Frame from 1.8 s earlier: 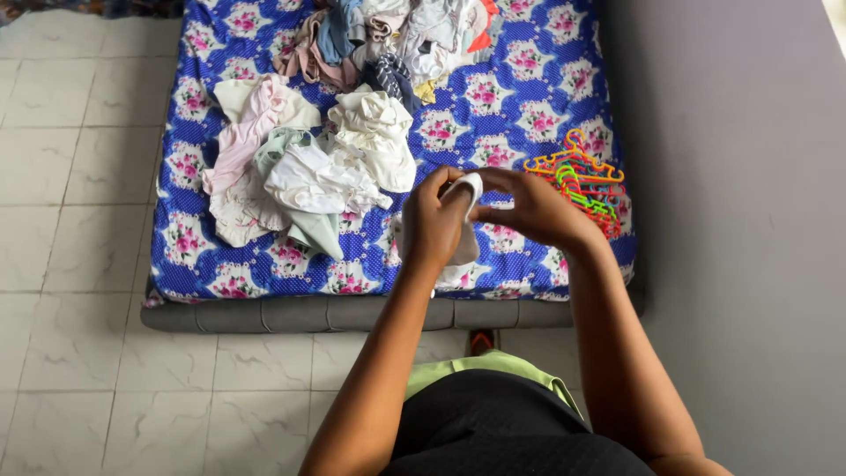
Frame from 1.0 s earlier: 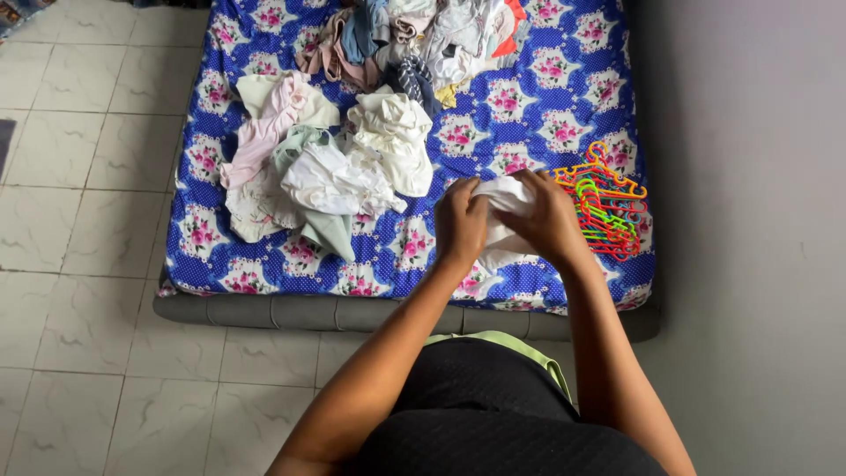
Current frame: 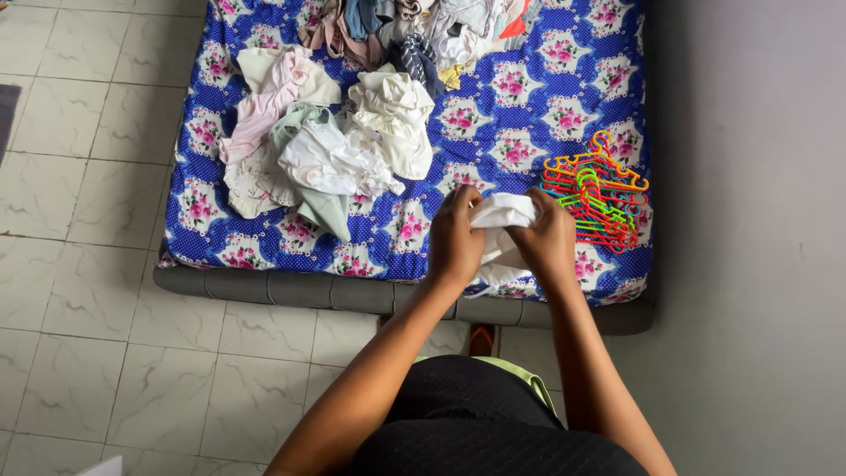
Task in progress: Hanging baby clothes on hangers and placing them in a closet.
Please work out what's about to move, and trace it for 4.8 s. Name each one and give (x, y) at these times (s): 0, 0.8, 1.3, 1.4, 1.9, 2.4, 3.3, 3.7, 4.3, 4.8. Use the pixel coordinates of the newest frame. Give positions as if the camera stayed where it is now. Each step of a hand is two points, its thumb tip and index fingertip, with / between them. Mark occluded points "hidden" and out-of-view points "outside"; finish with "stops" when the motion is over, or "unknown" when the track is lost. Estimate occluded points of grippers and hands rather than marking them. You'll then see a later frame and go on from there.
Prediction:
white baby garment: (500, 230) (503, 251) (511, 247) (506, 249) (494, 245) (502, 244) (476, 196) (503, 206) (506, 214) (480, 200)
left hand: (478, 215)/(477, 202) (483, 220)/(479, 214) (512, 244)/(513, 230) (507, 245)/(499, 221) (472, 226)/(476, 211) (505, 224)/(502, 203) (435, 152)/(435, 155) (360, 125)/(338, 101) (470, 198)/(478, 198) (478, 206)/(473, 208)
right hand: (504, 220)/(517, 206) (508, 245)/(522, 206) (523, 228)/(534, 208) (514, 229)/(524, 208) (487, 230)/(514, 207) (515, 217)/(520, 196) (502, 184)/(489, 175) (550, 199)/(540, 196) (542, 205)/(523, 194) (539, 192)/(534, 187)

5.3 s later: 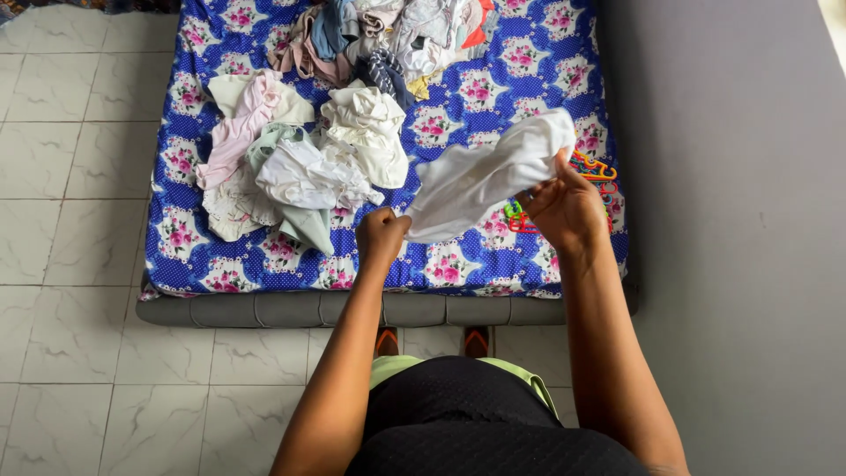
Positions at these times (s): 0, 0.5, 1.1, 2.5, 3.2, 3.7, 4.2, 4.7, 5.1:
white baby garment: (486, 178) (491, 185) (466, 191) (479, 205) (489, 207) (468, 205) (474, 213) (464, 215) (480, 213)
left hand: (407, 222)/(396, 234) (462, 204)/(462, 189) (399, 165)/(411, 159) (475, 207)/(480, 181) (490, 212)/(483, 188) (457, 201)/(459, 181) (473, 216)/(464, 190) (451, 204)/(448, 191) (480, 214)/(472, 197)
right hand: (562, 158)/(549, 162) (540, 160)/(518, 153) (546, 182)/(546, 190) (479, 210)/(511, 172) (504, 206)/(516, 184) (469, 215)/(488, 185) (484, 212)/(494, 191) (472, 222)/(467, 188) (483, 206)/(496, 189)

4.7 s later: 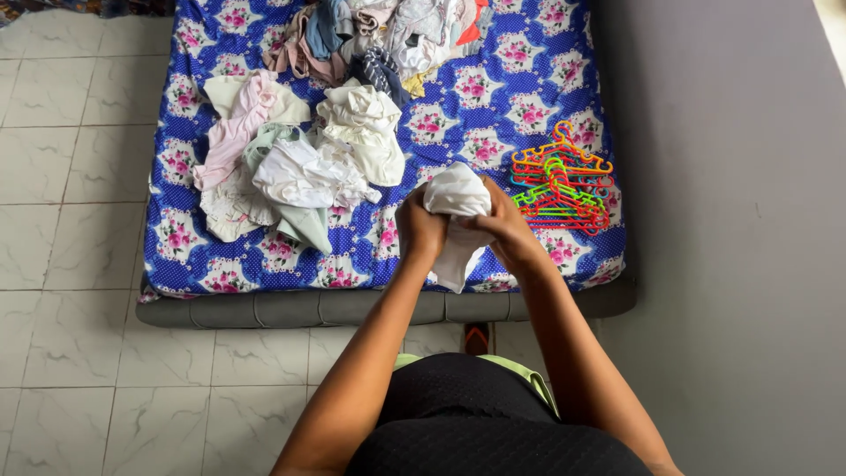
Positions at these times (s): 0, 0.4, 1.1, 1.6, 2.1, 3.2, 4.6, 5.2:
white baby garment: (457, 212) (472, 209) (462, 224) (454, 212) (447, 193) (433, 192) (454, 124) (465, 167)
left hand: (443, 201)/(440, 188) (473, 210)/(464, 194) (456, 202)/(454, 190) (423, 181)/(440, 176) (428, 176)/(449, 168) (437, 184)/(444, 179) (474, 177)/(439, 145) (457, 147)/(458, 139)
right hand: (465, 218)/(459, 184) (475, 202)/(488, 185) (476, 218)/(464, 206) (463, 208)/(459, 193) (502, 167)/(497, 160) (489, 187)/(493, 191) (483, 78)/(479, 89) (538, 109)/(547, 84)

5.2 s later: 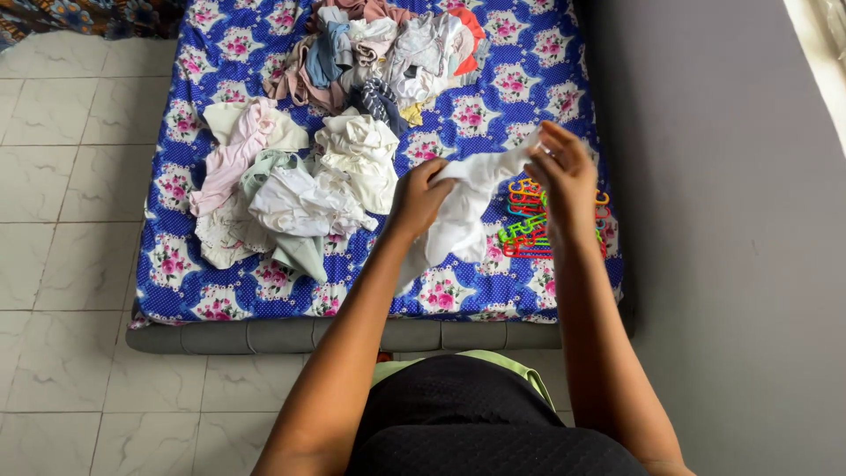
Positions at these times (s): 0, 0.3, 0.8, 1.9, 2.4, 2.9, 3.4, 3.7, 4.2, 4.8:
white baby garment: (463, 201) (455, 220) (450, 214) (438, 222) (441, 226) (436, 226) (436, 219) (437, 226) (439, 213) (491, 221)
left hand: (454, 181)/(456, 172) (428, 204)/(454, 173) (424, 185)/(408, 177) (412, 192)/(442, 186) (428, 201)/(443, 198) (383, 193)/(427, 194) (390, 194)/(424, 184) (434, 202)/(437, 199) (431, 189)/(446, 190) (507, 208)/(510, 216)
right hand: (534, 149)/(543, 124) (471, 196)/(477, 176) (505, 207)/(509, 186) (439, 216)/(447, 204) (454, 209)/(461, 211) (421, 264)/(427, 259) (489, 192)/(477, 188) (466, 194)/(464, 189) (451, 217)/(445, 197) (535, 216)/(529, 213)

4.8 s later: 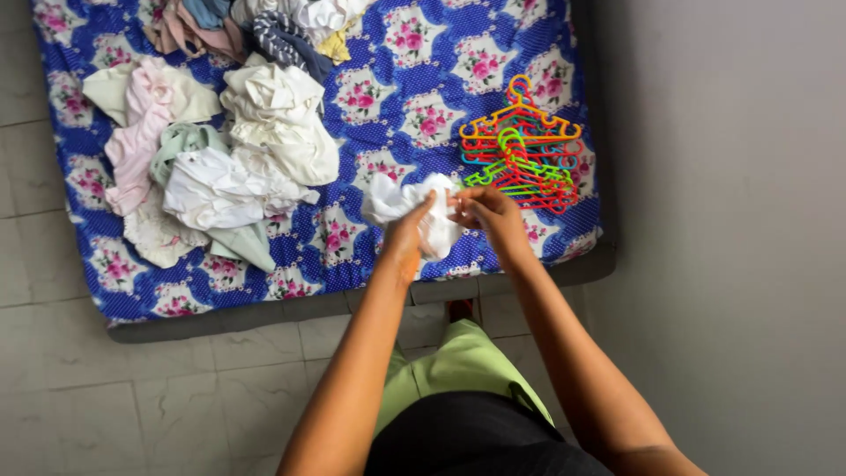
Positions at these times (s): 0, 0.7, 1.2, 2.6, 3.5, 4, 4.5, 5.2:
white baby garment: (416, 212) (407, 228) (400, 237) (356, 283) (356, 287) (361, 286) (338, 294) (362, 306)
red plastic hanger: hidden (510, 190) (503, 203) (405, 249) (355, 251) (352, 230) (357, 225) hidden
left hand: (431, 196)/(440, 199) (412, 208)/(431, 210) (385, 216)/(405, 207) (339, 272)/(349, 268) (306, 270)/(322, 252) (302, 287)/(283, 244) (317, 290)/(296, 255) (342, 319)/(328, 284)
right hand: (466, 200)/(460, 196) (503, 186)/(501, 187) (501, 195)/(501, 197) (414, 280)/(404, 244) (418, 275)/(409, 247) (434, 277)/(457, 243) (365, 273)/(370, 265) (378, 226)/(388, 221)

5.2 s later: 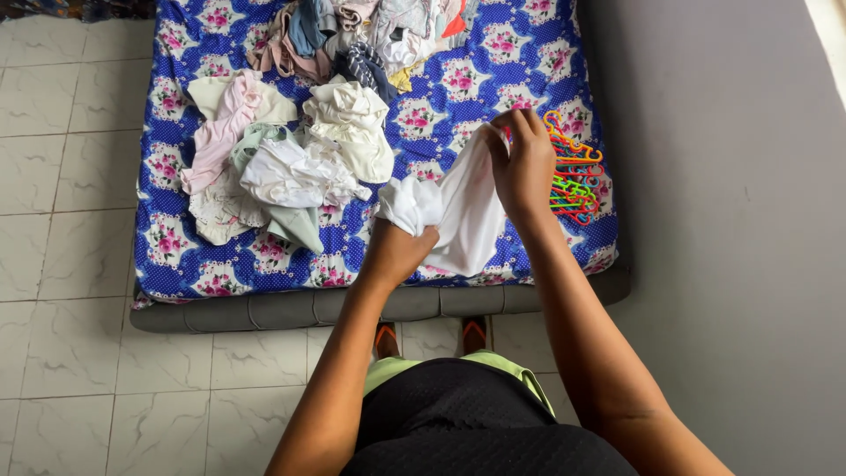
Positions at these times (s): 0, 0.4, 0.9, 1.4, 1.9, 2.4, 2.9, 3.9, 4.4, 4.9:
white baby garment: (455, 209) (462, 210) (446, 196) (411, 197) (423, 203) (441, 203) (425, 192) (444, 181) (435, 176) (422, 183)
red plastic hanger: hidden hidden (386, 200) (358, 195) (392, 181) (456, 156) (510, 143) (438, 141) (403, 132) (397, 155)
left hand: (433, 225)/(424, 192) (435, 226)/(425, 226) (377, 191)/(381, 178) (370, 205)/(355, 179) (383, 188)/(377, 169) (376, 176)/(361, 149) (381, 187)/(375, 179) (411, 174)/(397, 158) (381, 164)/(366, 153) (370, 178)/(354, 167)
right hand: (484, 131)/(495, 126) (516, 126)/(527, 137) (513, 159)/(525, 155) (489, 209)/(488, 203) (469, 173)/(476, 165) (463, 162)/(462, 151) (486, 143)/(495, 137) (513, 131)/(523, 108) (513, 142)/(523, 123) (503, 147)/(510, 144)

